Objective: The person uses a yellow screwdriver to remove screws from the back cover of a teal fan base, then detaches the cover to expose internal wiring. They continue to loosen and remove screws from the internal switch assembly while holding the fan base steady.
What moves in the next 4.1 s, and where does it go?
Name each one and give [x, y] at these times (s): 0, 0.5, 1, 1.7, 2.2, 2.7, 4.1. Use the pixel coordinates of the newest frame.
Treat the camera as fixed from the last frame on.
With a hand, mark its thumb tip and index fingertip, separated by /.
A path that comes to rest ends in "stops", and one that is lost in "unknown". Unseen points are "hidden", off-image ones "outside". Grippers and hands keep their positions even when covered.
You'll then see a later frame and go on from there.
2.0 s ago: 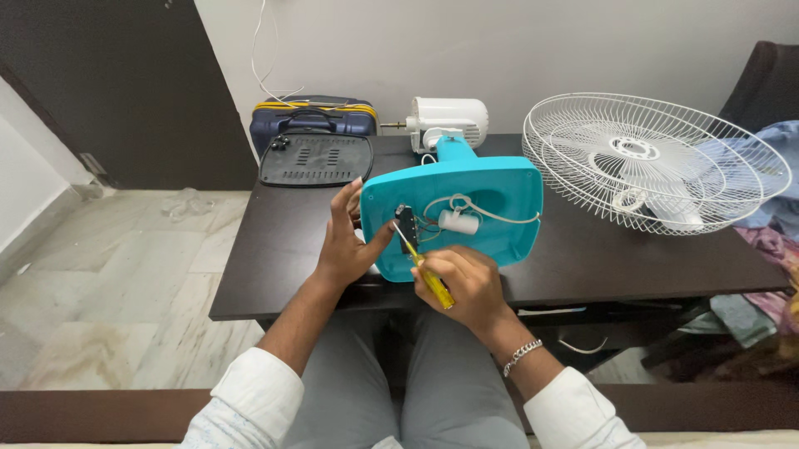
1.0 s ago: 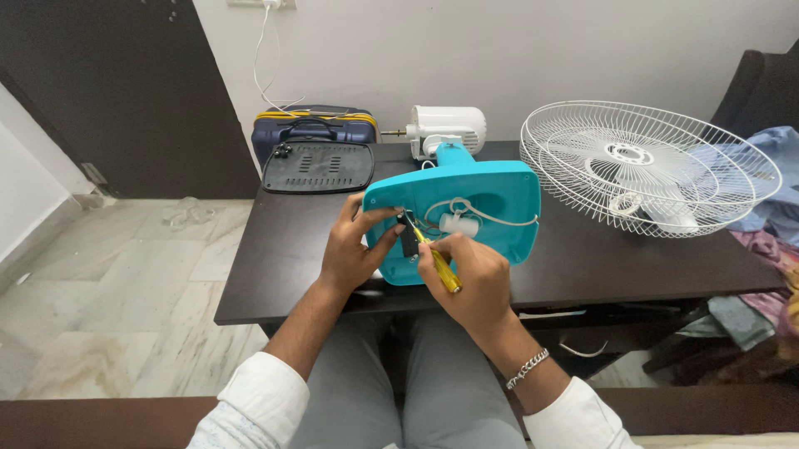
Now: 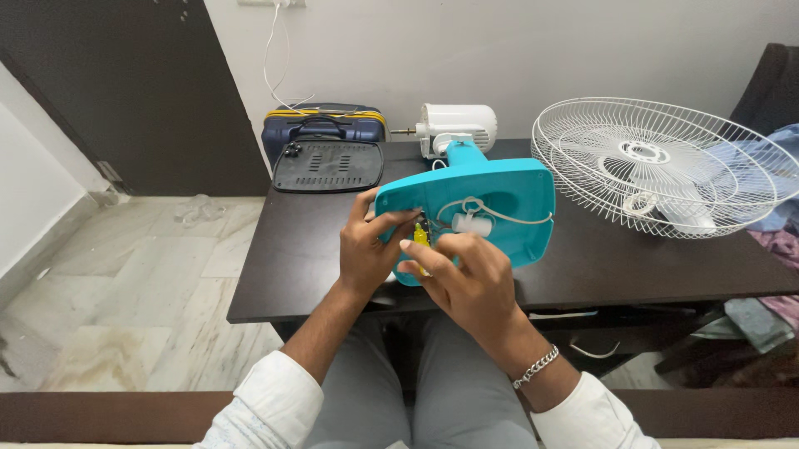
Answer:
right hand: [399, 266]/[406, 241] [404, 272]/[393, 262] [393, 288]/[379, 277] [413, 284]/[399, 276] [410, 279]/[411, 270] [404, 296]/[391, 291] [411, 281]/[406, 276]

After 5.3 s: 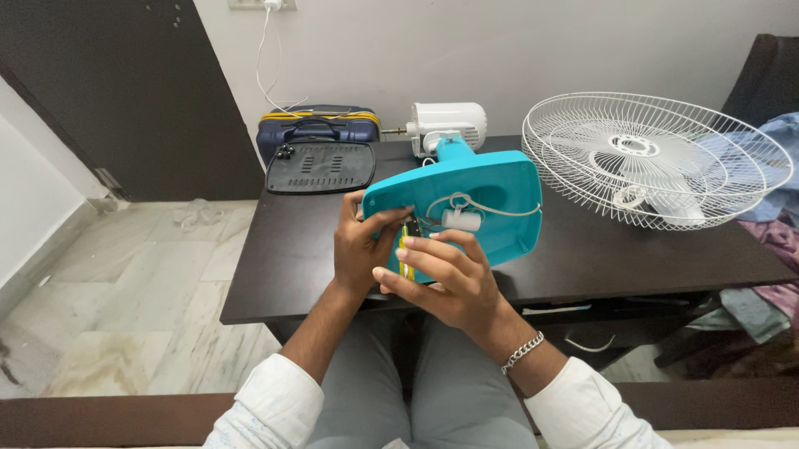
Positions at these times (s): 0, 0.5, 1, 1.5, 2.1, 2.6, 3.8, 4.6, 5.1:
yellow screwdriver: [406, 253] [407, 237] [406, 249] [411, 251] [407, 246] [407, 243] [411, 248] stops
right hand: [382, 286]/[377, 274] [391, 278]/[381, 271] [389, 283]/[389, 283] [389, 284]/[391, 278] [385, 281]/[384, 277] [388, 289]/[388, 284] [395, 279]/[400, 277] stops

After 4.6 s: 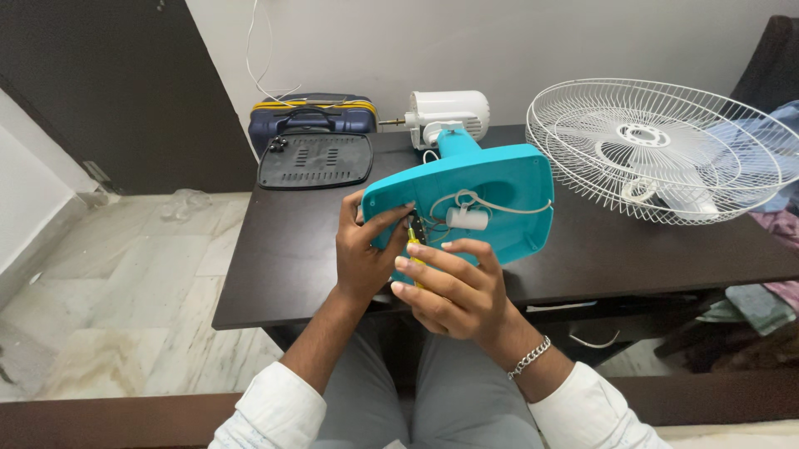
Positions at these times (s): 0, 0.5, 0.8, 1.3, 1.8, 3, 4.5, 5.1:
yellow screwdriver: [415, 252] [415, 252] [414, 254] [414, 255] [415, 255] [415, 254] [428, 246] [415, 269]
small metal screw: hidden hidden hidden hidden hidden [412, 219] [309, 172] hidden
left hand: [410, 222]/[409, 205] [408, 222]/[404, 208] [408, 221]/[404, 208] [409, 222]/[408, 208] [409, 221]/[407, 205] [411, 221]/[406, 209] [314, 180]/[306, 175] [327, 181]/[324, 176]
right hand: [400, 291]/[401, 289] [399, 288]/[396, 286] [392, 282]/[393, 288] [396, 277]/[398, 285] [392, 281]/[393, 287] [392, 279]/[391, 288] [431, 251]/[427, 231] [420, 274]/[412, 258]

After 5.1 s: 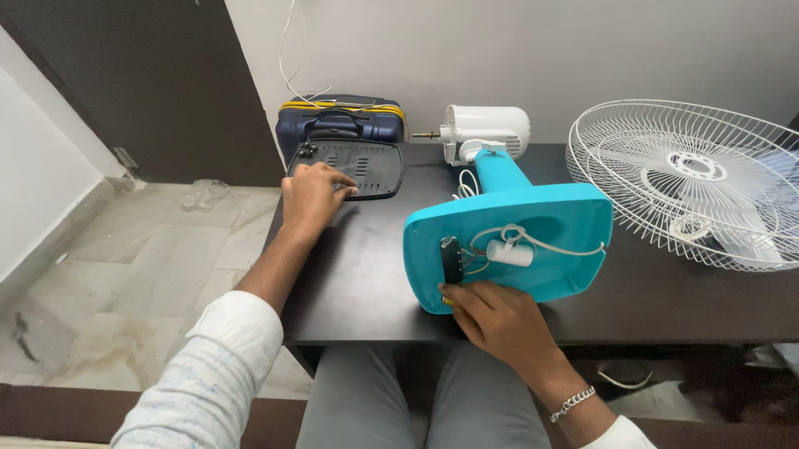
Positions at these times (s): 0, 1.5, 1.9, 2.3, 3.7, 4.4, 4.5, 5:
yellow screwdriver: [447, 299] [495, 332] [494, 338] [486, 345] [470, 352] [471, 352] [472, 343] [473, 345]
left hand: [356, 192]/[353, 187] [438, 279]/[414, 249] [449, 299]/[443, 256] [454, 299]/[450, 261] [453, 306]/[455, 292] stops
right hand: [452, 305]/[445, 288] [479, 331]/[510, 339] [473, 330]/[488, 327] [469, 335]/[490, 341] [451, 333]/[474, 343] [448, 365]/[457, 340] [449, 367]/[454, 350] [464, 361]/[450, 353]

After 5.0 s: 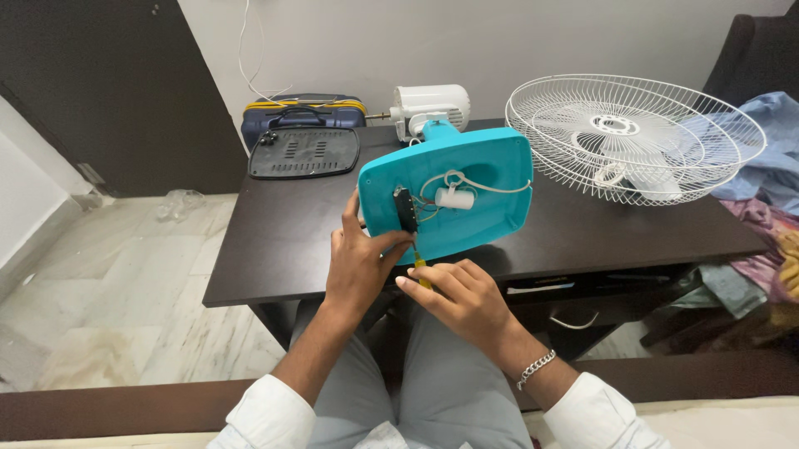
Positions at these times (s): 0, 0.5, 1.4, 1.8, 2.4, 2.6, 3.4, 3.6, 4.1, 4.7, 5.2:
right hand: [417, 289]/[402, 278] [412, 293]/[399, 279] [417, 281]/[403, 263] [406, 298]/[390, 303] [409, 301]/[423, 294] [408, 301]/[422, 294] [414, 294]/[400, 290] [413, 307]/[389, 312] [424, 293]/[411, 290] [413, 302]/[407, 290] [413, 298]/[399, 294]

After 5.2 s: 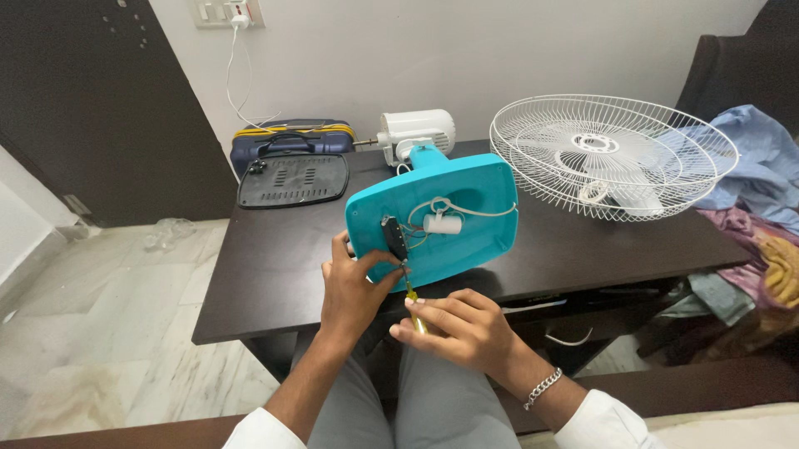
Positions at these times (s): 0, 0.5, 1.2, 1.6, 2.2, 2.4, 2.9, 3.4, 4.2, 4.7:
left hand: [407, 275]/[397, 264] [404, 276]/[395, 264] [405, 275]/[397, 265] [405, 274]/[396, 264] [406, 274]/[396, 266] [403, 279]/[389, 259] [419, 312]/[425, 295] [413, 304]/[421, 294] [411, 304]/[401, 295] [401, 301]/[418, 291]
right hand: [409, 327]/[395, 324] [408, 316]/[389, 320] [411, 331]/[395, 327] [412, 327]/[405, 323] [412, 328]/[407, 324] [411, 330]/[404, 322] [407, 333]/[400, 319] [474, 221]/[516, 179] [488, 208]/[493, 201] [485, 214]/[492, 206]

